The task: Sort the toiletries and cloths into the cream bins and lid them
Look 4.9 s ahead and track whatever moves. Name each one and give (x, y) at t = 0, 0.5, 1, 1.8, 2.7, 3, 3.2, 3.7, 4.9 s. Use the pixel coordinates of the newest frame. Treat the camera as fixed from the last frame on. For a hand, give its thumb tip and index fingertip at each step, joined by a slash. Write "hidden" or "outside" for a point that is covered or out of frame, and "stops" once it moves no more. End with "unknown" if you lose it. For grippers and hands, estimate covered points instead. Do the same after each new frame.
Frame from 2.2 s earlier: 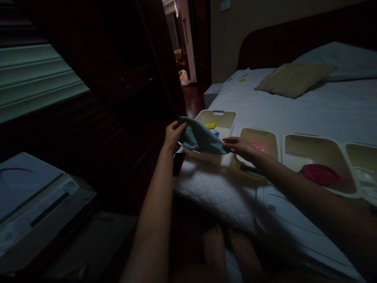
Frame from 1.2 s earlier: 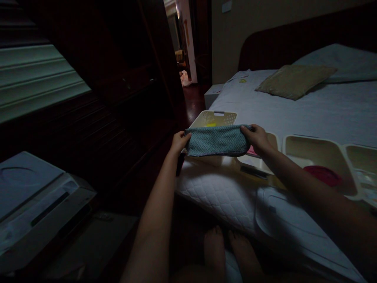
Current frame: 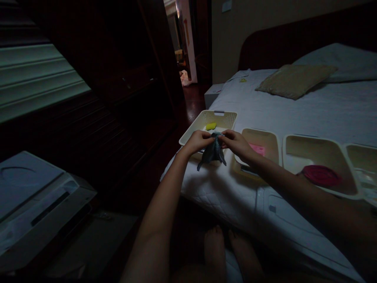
teal textured cloth: (213, 150) (213, 151) (215, 152) (214, 153) (210, 144) (211, 141) (213, 141) (215, 146) (212, 139)
left hand: (217, 139)/(212, 145) (216, 139)/(212, 147) (215, 138)/(209, 145) (220, 137)/(216, 146) (201, 136)/(203, 134) (201, 137)/(203, 132) (200, 138)/(200, 134) (204, 140)/(203, 139) (207, 134)/(207, 131)
right hand: (216, 136)/(219, 138) (218, 135)/(218, 138) (222, 134)/(224, 137) (220, 140)/(219, 135) (219, 137)/(223, 127) (216, 143)/(214, 142) (217, 142)/(216, 141) (219, 144)/(219, 144) (219, 140)/(216, 139)

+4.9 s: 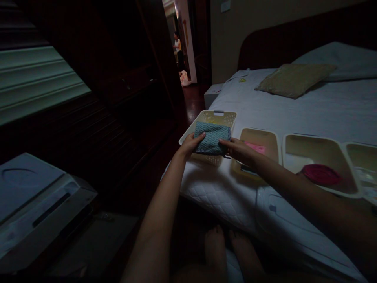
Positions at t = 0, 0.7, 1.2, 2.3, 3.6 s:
teal textured cloth: (212, 139) (215, 142) (214, 143) (214, 146) (238, 138)
left hand: (207, 134)/(207, 132) (207, 141)/(207, 139) (202, 145)/(204, 139) (206, 146)/(204, 139) (232, 135)/(227, 134)
right hand: (218, 140)/(216, 139) (223, 141)/(221, 138) (226, 146)/(222, 139) (227, 139)/(223, 143) (252, 135)/(252, 135)

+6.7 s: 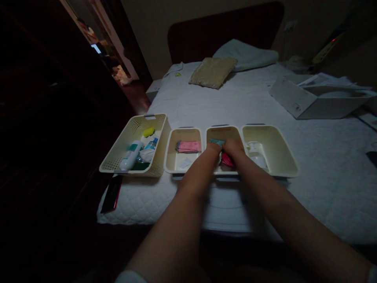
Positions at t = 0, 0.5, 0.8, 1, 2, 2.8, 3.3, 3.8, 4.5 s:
white fabric gloves: hidden hidden hidden hidden hidden (154, 167) (151, 166) (149, 166) (138, 159)
blue and white packet: (150, 149) (150, 149) (150, 149) (150, 149) (144, 155) (145, 151) stops

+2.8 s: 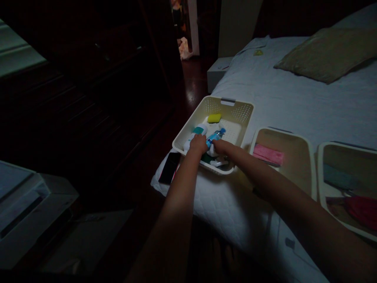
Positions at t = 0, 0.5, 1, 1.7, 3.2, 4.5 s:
white fabric gloves: (219, 160) (216, 158) (217, 158) (217, 150) (216, 150) (217, 173)
left hand: (205, 143)/(205, 140) (206, 142)/(205, 140) (204, 142)/(206, 140) (206, 131)/(208, 133) (209, 130)/(212, 129) (212, 152)/(213, 148)

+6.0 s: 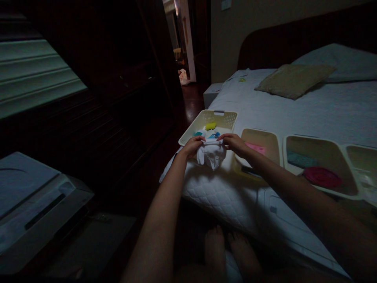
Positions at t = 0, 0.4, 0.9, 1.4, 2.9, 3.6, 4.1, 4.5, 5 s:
left hand: (204, 146)/(206, 141) (204, 146)/(206, 143) (207, 139)/(205, 140) (210, 146)/(209, 142) (205, 147)/(206, 141) (202, 148)/(202, 143) (201, 138)/(204, 139) (210, 146)/(208, 141) (209, 144)/(206, 139)

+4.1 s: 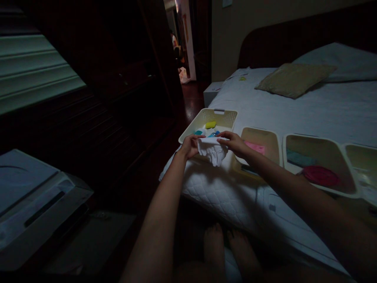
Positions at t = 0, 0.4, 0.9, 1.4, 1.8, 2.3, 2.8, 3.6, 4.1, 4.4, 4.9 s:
left hand: (201, 137)/(204, 137) (210, 144)/(208, 139) (209, 142)/(206, 137) (208, 141)/(208, 138) (208, 144)/(207, 138) (207, 145)/(206, 137) (207, 142)/(208, 140) (208, 148)/(206, 140) (205, 138)/(207, 139) (203, 134)/(208, 137) (211, 147)/(212, 143)
right hand: (217, 140)/(216, 137) (216, 139)/(217, 136) (216, 144)/(214, 142) (217, 142)/(214, 140) (218, 145)/(215, 139) (222, 146)/(216, 138) (220, 145)/(216, 138) (216, 146)/(216, 141) (217, 145)/(219, 138) (218, 145)/(217, 138) (222, 146)/(218, 142)

